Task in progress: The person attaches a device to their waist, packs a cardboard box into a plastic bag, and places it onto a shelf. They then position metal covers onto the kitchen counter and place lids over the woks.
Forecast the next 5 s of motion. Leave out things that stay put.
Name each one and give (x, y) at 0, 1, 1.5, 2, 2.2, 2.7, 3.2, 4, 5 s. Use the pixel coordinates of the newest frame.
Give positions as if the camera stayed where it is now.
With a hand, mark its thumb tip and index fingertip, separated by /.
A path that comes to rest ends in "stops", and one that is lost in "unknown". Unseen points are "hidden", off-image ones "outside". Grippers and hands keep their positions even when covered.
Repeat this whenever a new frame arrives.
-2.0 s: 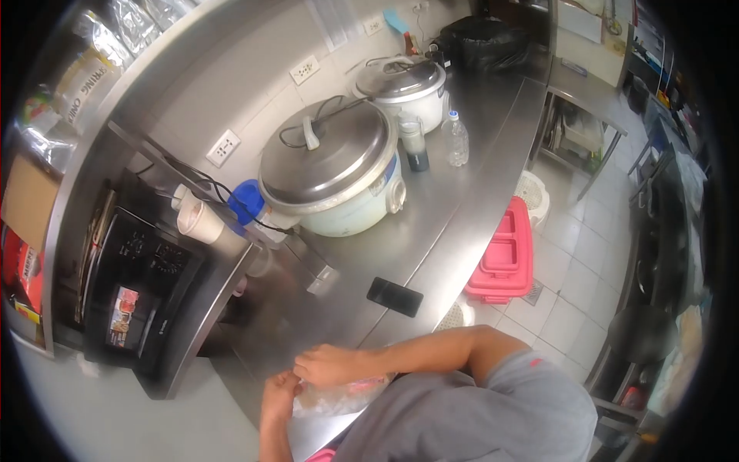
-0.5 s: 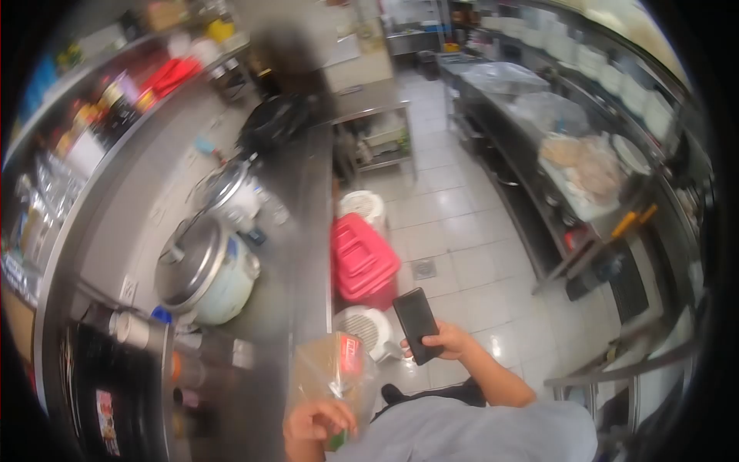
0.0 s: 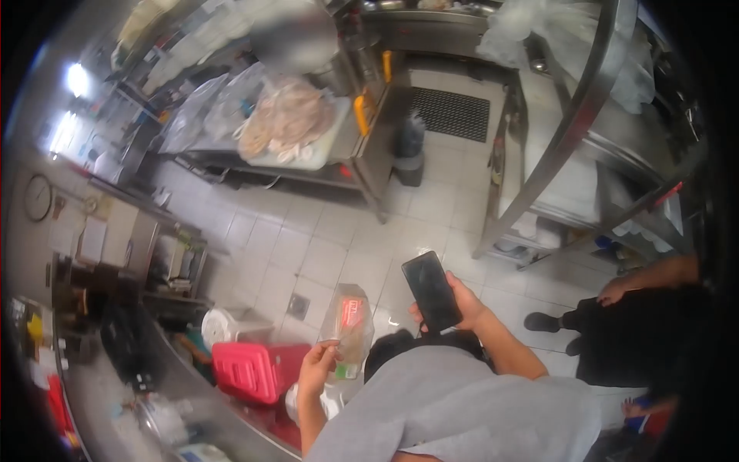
black smartphone: (432, 291) (464, 50) outside (468, 33) (461, 30) (398, 9) (372, 31) hidden hidden
cardboard box in clear plastic bag: (349, 333) (459, 98) (431, 90) (435, 45) (423, 45) (398, 65) (392, 71) (418, 65) (418, 26)
left hand: (332, 348)/(337, 344) (467, 90)/(468, 97) (458, 66)/(460, 70) (427, 29)/(427, 31) (414, 37)/(412, 41) (405, 43)/(405, 48) (397, 50)/(401, 55) (400, 44)/(402, 46) (405, 13)/(405, 15)
right hand: (447, 269)/(413, 287) (464, 60)/(455, 61) outside (469, 38)/(467, 42) (462, 36)/(460, 41) (400, 10)/(399, 14) (377, 31)/(373, 37) (326, 99)/(323, 102) (395, 22)/(404, 30)

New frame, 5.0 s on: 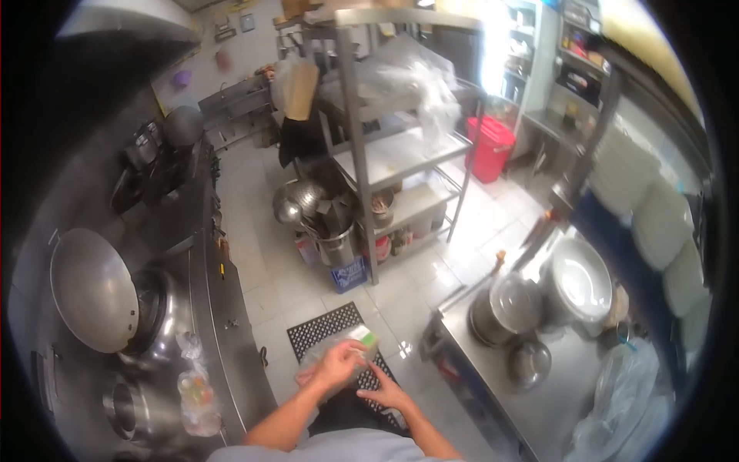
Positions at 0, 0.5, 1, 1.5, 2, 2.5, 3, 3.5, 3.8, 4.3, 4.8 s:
cardboard box in clear plastic bag: (341, 350) (300, 298) (274, 242) (264, 124) (285, 88) (288, 92) (288, 89) stops
left hand: (355, 356)/(363, 351) (281, 252)/(292, 244) (249, 179)/(244, 173) (257, 65)/(260, 63) (293, 36)/(292, 38) (293, 36)/(292, 35) (293, 33)/(290, 37) (275, 41)/(276, 39) (331, 264)/(332, 266) (378, 334)/(376, 331) (383, 399)/(382, 395)
right hand: (361, 391)/(370, 366) (303, 292)/(311, 256) (288, 219)/(286, 188) (260, 99)/(272, 79) (270, 58)/(292, 50) (274, 75)/(296, 64) (300, 222)/(306, 227) (318, 303)/(322, 306) (343, 349)/(344, 351) (317, 417)/(327, 419) (287, 408)/(289, 406)

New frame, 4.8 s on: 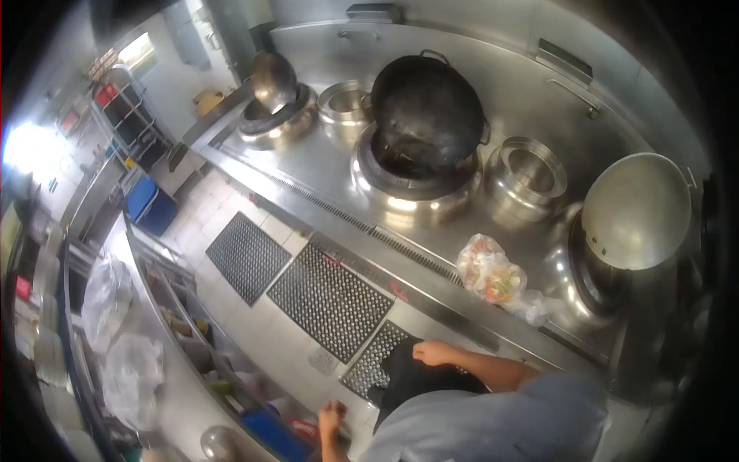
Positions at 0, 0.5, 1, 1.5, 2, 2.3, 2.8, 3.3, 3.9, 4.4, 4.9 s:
clear bag of vegetables: (491, 271) (491, 271) (491, 271) (494, 270) (478, 267) (480, 272) (488, 291) (329, 414) (190, 413) (168, 405) hidden
small whitish plastic bag: (532, 306) (532, 306) (532, 306) (542, 307) (536, 308) (535, 304) (520, 304) (408, 302) (150, 379) (146, 357) hidden
left hand: (339, 406)/(343, 407) (325, 369)/(326, 373) (357, 312)/(356, 319) (493, 279)/(497, 262) (479, 275)/(484, 257) (485, 269)/(486, 253) (480, 303)/(467, 295) (311, 425)/(310, 425) (170, 416)/(176, 421) (168, 372)/(171, 379) (149, 259)/(150, 263)
right hand: (414, 357)/(416, 357) (416, 297)/(416, 299) (463, 362)/(462, 366) (533, 324)/(547, 310) (528, 318)/(530, 303) (529, 315)/(531, 302) (533, 305)/(532, 298) (420, 298)/(418, 286) (156, 386)/(152, 377) (161, 341)/(163, 347) (165, 230)/(170, 231)

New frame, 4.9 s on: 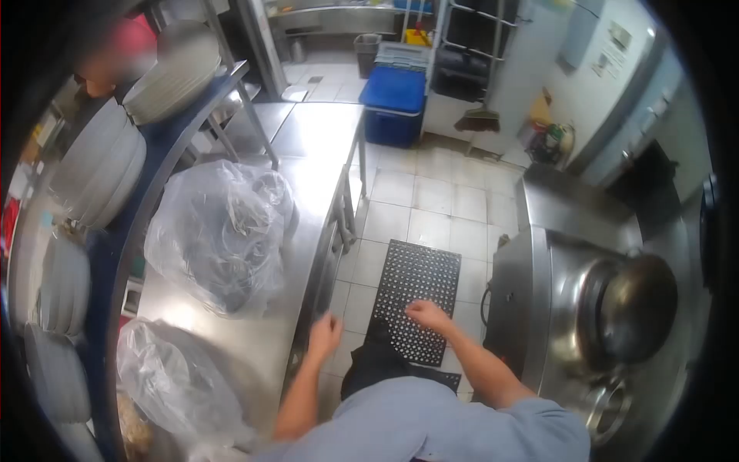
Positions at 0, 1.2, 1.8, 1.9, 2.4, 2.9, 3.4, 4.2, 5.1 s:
domed steel lid with black knob: hidden (329, 42) (329, 42) (329, 42) (329, 42) (379, 87) (391, 66) (371, 299) (371, 413)
stainless steel cart: (294, 133) (307, 126) (375, 130) (394, 140) (424, 147) (424, 147) (424, 147) (424, 147) hidden
flat steel cover panel: (318, 131) (337, 123) (410, 129) (430, 140) (462, 145) (462, 145) (462, 145) hidden hidden
left hand: (340, 322)/(335, 324) (340, 188)/(323, 170) (339, 189)/(324, 169) (340, 188)/(324, 169) (348, 178)/(332, 168) (429, 333)/(431, 340) (437, 351)/(437, 352) (425, 372)/(429, 368) (412, 417)/(406, 407)
right hand: (405, 311)/(406, 313) (361, 133)/(362, 144) (449, 144)/(445, 149) (471, 156)/(469, 159) (447, 98)/(445, 97) (411, 87)/(410, 99) (427, 61)/(413, 63) (379, 259)/(369, 255) (280, 361)/(283, 363)

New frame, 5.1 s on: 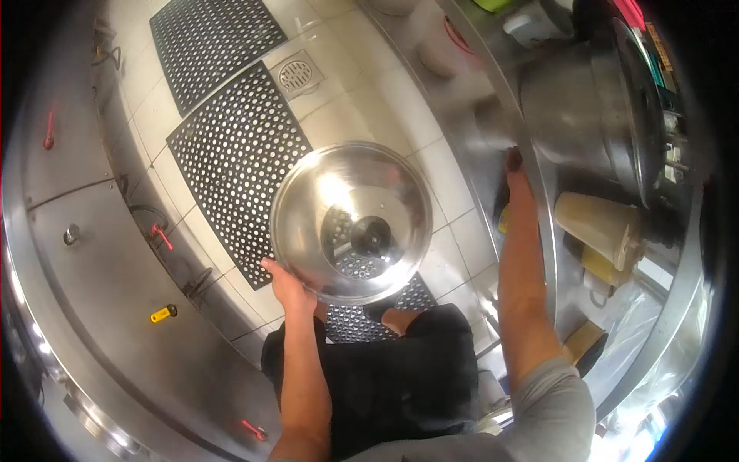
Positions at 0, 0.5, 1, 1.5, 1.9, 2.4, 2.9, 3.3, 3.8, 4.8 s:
domed steel lid with black knob: (351, 223) (417, 172) (477, 145) (475, 139) (473, 143) (473, 136) (488, 152) (491, 154) (491, 154) hidden
left hand: (262, 261)/(286, 251) (322, 183)/(345, 180) (413, 99)/(426, 110) (418, 91)/(421, 99) (415, 108)/(415, 104) (432, 94)/(438, 99) (461, 81)/(464, 79) (327, 155)/(326, 157) (358, 309)/(342, 292) (528, 446)/(515, 435)
right hand: (525, 149)/(518, 146) (510, 171)/(506, 169) (512, 206)/(515, 198) (507, 194)/(516, 186) (537, 196)/(528, 183) (538, 190)/(533, 181) (520, 193)/(523, 190) (483, 231)/(483, 221) (471, 322)/(473, 313) outside

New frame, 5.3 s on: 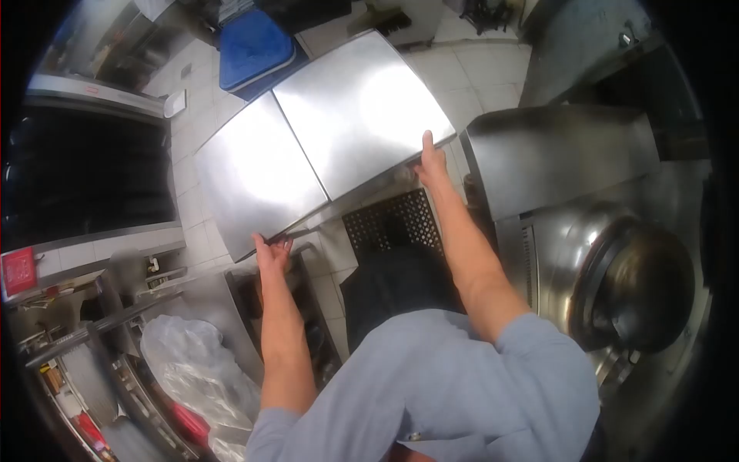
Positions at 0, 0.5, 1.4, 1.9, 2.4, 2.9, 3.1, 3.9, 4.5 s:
stainless steel cart: (312, 144) (332, 163) (356, 214) (355, 224) (358, 224) (370, 260) stops
flat steel cover panel: (360, 113) (388, 141) (417, 204) (414, 210) (417, 213) (427, 255) (419, 261) (429, 261) (441, 307)
left hand: (252, 232)/(268, 227) (268, 246)/(282, 241) (287, 301)/(301, 293) (287, 298)/(301, 292) (272, 305)/(283, 295) (284, 340)/(300, 331) (310, 356)/(321, 360) (366, 207)/(351, 193) (368, 337)/(366, 324)
right hand: (427, 131)/(419, 141) (458, 172)/(446, 175) (478, 251)/(466, 247) (476, 251)/(462, 252) (480, 257)/(469, 249) (475, 309)/(468, 309) (458, 302)/(466, 298) (393, 193)/(399, 183) (522, 297)/(516, 284)

